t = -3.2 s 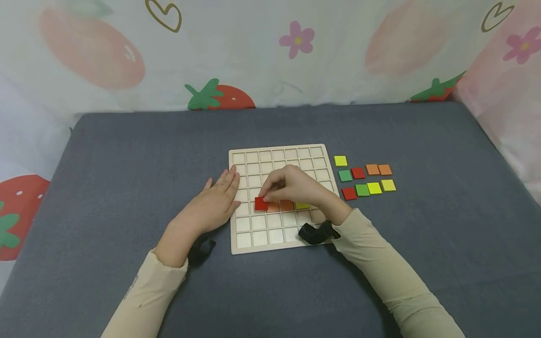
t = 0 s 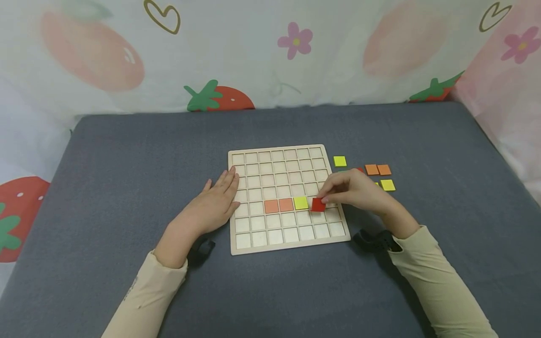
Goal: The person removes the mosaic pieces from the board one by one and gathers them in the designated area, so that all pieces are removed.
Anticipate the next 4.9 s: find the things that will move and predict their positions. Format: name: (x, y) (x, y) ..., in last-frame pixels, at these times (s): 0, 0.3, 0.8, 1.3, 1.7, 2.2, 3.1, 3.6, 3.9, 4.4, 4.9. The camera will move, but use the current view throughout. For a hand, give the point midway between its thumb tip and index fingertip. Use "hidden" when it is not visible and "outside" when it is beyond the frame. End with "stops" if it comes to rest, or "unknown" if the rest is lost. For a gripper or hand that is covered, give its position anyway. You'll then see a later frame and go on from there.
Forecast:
red square tile: (319, 205) (322, 205) (333, 205) (348, 207) (354, 211) stops
right hand: (314, 199) (319, 199) (328, 199) (341, 200) (346, 203) (348, 204) (349, 203) (348, 202) (347, 201) (343, 202) (329, 202)

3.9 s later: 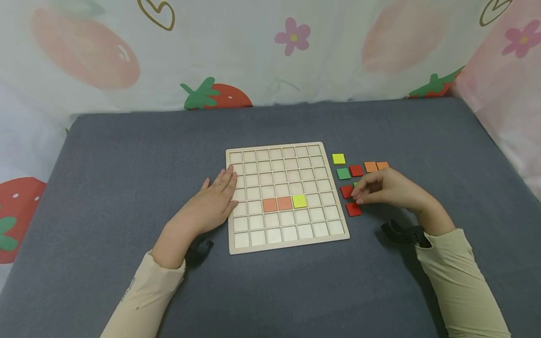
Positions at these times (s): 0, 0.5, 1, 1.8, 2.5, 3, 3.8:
right hand: (346, 199) (342, 200) (328, 200) (303, 198) (283, 199) (274, 199) (269, 199)

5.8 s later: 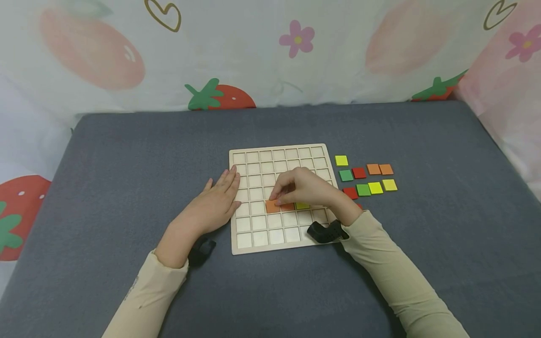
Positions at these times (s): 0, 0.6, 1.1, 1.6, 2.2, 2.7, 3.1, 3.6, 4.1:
orange square tile: (272, 207) (272, 206) (273, 205) (274, 205) (284, 204) (291, 204) (299, 204) (312, 203) (323, 202)
right hand: (270, 201) (271, 200) (271, 198) (273, 197) (281, 197) (289, 197) (297, 197) (308, 197) (318, 197)

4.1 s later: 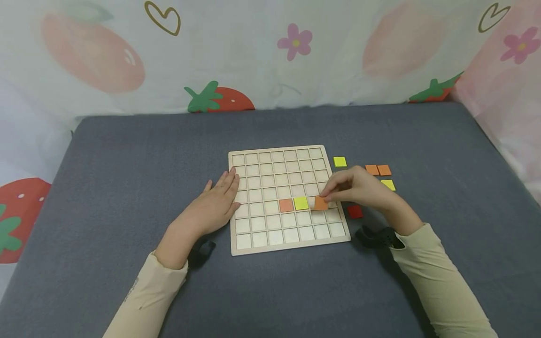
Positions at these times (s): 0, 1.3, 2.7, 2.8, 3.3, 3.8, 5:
orange square tile: (321, 203) (337, 203) (359, 206) (360, 206) (367, 207) stops
right hand: (317, 198) (332, 197) (352, 198) (353, 198) (357, 200) stops

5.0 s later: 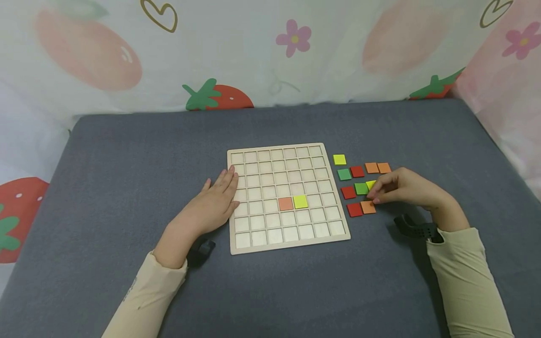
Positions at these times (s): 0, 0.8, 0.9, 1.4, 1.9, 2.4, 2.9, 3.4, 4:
right hand: (360, 198) (354, 194) (352, 194) (338, 192) (322, 191) (304, 191) (290, 192) (285, 194) (283, 199)

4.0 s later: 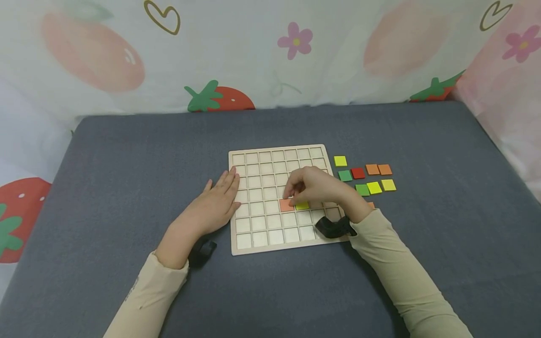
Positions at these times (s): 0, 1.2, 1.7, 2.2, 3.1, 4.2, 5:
orange square tile: (287, 206) (287, 205) (287, 205) (287, 204) (290, 204) (301, 202) (309, 202)
right hand: (284, 200) (284, 200) (285, 200) (285, 198) (288, 195) (298, 195) (306, 195)

